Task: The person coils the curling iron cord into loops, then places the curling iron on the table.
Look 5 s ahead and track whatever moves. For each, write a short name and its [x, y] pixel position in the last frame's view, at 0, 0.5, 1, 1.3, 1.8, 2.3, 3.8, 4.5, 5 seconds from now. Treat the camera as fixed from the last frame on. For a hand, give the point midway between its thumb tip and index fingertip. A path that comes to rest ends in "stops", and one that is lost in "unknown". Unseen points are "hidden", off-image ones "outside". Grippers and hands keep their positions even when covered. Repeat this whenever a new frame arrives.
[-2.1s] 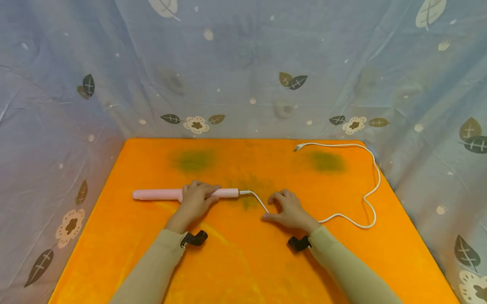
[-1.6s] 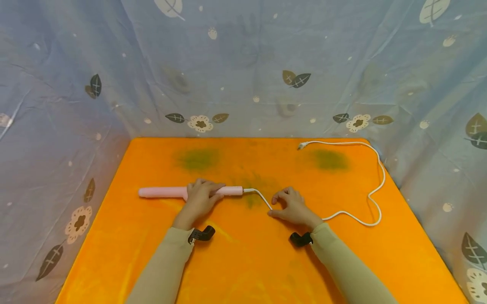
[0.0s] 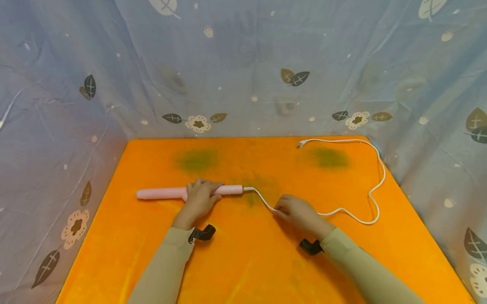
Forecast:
pink curling iron: [190, 193] [195, 194] [209, 199] [213, 203] [212, 199] [211, 194] [206, 200] [210, 206] [211, 202]
white power cord: [371, 196] [360, 200] [348, 204] [347, 206] [341, 203] [328, 204] [335, 205] [317, 198] [316, 208]
left hand: [224, 190] [228, 189] [242, 200] [245, 206] [241, 203] [238, 193] [239, 203] [242, 212] [241, 207]
right hand: [275, 216] [258, 215] [255, 208] [258, 202] [265, 189] [258, 202] [258, 212] [260, 198] [263, 200]

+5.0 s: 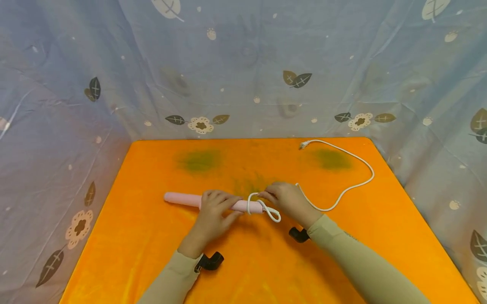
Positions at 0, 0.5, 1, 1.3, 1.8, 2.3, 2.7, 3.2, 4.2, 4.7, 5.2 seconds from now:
pink curling iron: [214, 203] [212, 196] [208, 193] [209, 196] [210, 199] [215, 204] [215, 204] [217, 203] [215, 197] [212, 196] [214, 200]
white power cord: [319, 209] [322, 212] [321, 220] [326, 220] [327, 213] [339, 210] [345, 211] [344, 216] [325, 227] [319, 220] [317, 208]
left hand: [244, 208] [241, 197] [238, 192] [239, 195] [242, 200] [245, 208] [246, 206] [247, 206] [243, 193] [242, 190] [246, 199]
right hand: [265, 201] [256, 209] [255, 220] [252, 221] [251, 210] [255, 196] [259, 188] [259, 190] [252, 207] [256, 218] [256, 205]

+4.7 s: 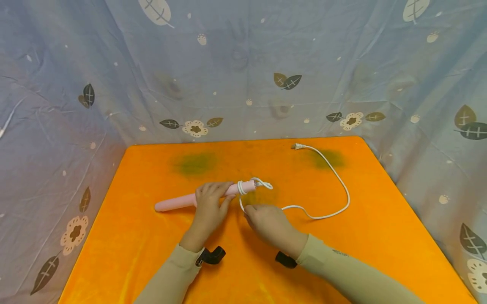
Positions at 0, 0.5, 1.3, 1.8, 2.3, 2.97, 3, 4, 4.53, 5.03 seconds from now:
pink curling iron: [205, 197] [208, 201] [215, 206] [215, 203] [214, 199] [211, 195] [211, 195] [213, 201] [219, 207] [220, 206]
white power cord: [310, 217] [308, 205] [251, 204] [248, 202] [246, 194] [247, 191] [247, 191] [251, 197] [255, 206] [255, 205]
left hand: [235, 191] [240, 199] [245, 207] [244, 204] [242, 197] [241, 189] [241, 189] [243, 199] [247, 207] [247, 207]
right hand: [249, 218] [248, 205] [250, 192] [252, 198] [252, 202] [252, 215] [252, 215] [254, 199] [256, 184] [258, 187]

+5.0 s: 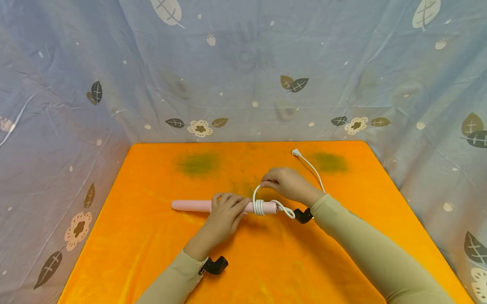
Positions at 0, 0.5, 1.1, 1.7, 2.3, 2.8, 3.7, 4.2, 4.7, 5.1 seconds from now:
white power cord: [259, 206] [259, 203] [259, 200] [253, 190] [253, 192] [254, 197] [258, 210] [257, 209] [253, 199] [253, 198]
left hand: [251, 208] [249, 202] [251, 202] [247, 194] [246, 195] [242, 197] [246, 212] [245, 211] [243, 203] [243, 202]

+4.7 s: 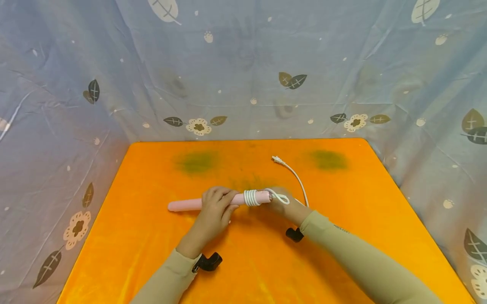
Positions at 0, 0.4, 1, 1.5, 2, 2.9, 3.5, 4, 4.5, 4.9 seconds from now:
pink curling iron: [219, 202] [219, 201] [214, 195] [214, 200] [217, 204] [222, 209] [226, 202] [222, 198] [216, 191] [216, 193]
white power cord: [251, 198] [251, 196] [246, 186] [249, 194] [250, 201] [259, 208] [257, 201] [253, 192] [247, 181] [249, 184]
left hand: [241, 202] [241, 201] [235, 192] [238, 198] [242, 203] [246, 210] [246, 204] [243, 196] [237, 186] [239, 189]
right hand: [259, 202] [254, 209] [254, 216] [256, 211] [255, 206] [260, 184] [260, 189] [258, 203] [257, 207] [255, 206]

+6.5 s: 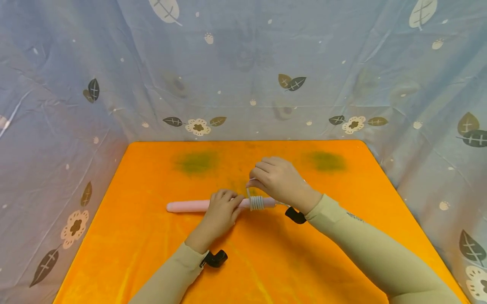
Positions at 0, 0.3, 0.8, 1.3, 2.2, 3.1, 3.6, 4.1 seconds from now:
pink curling iron: [221, 205] [226, 211] [230, 203] [223, 197] [216, 193] [213, 202] [217, 207] [218, 210]
white power cord: [256, 203] [260, 213] [260, 204] [252, 193] [246, 185] [243, 199] [250, 209] [250, 214]
left hand: [245, 205] [250, 212] [250, 206] [243, 197] [237, 189] [238, 200] [241, 210] [240, 214]
right hand: [252, 182] [260, 177] [261, 187] [265, 198] [255, 211] [248, 209] [253, 190] [258, 186]

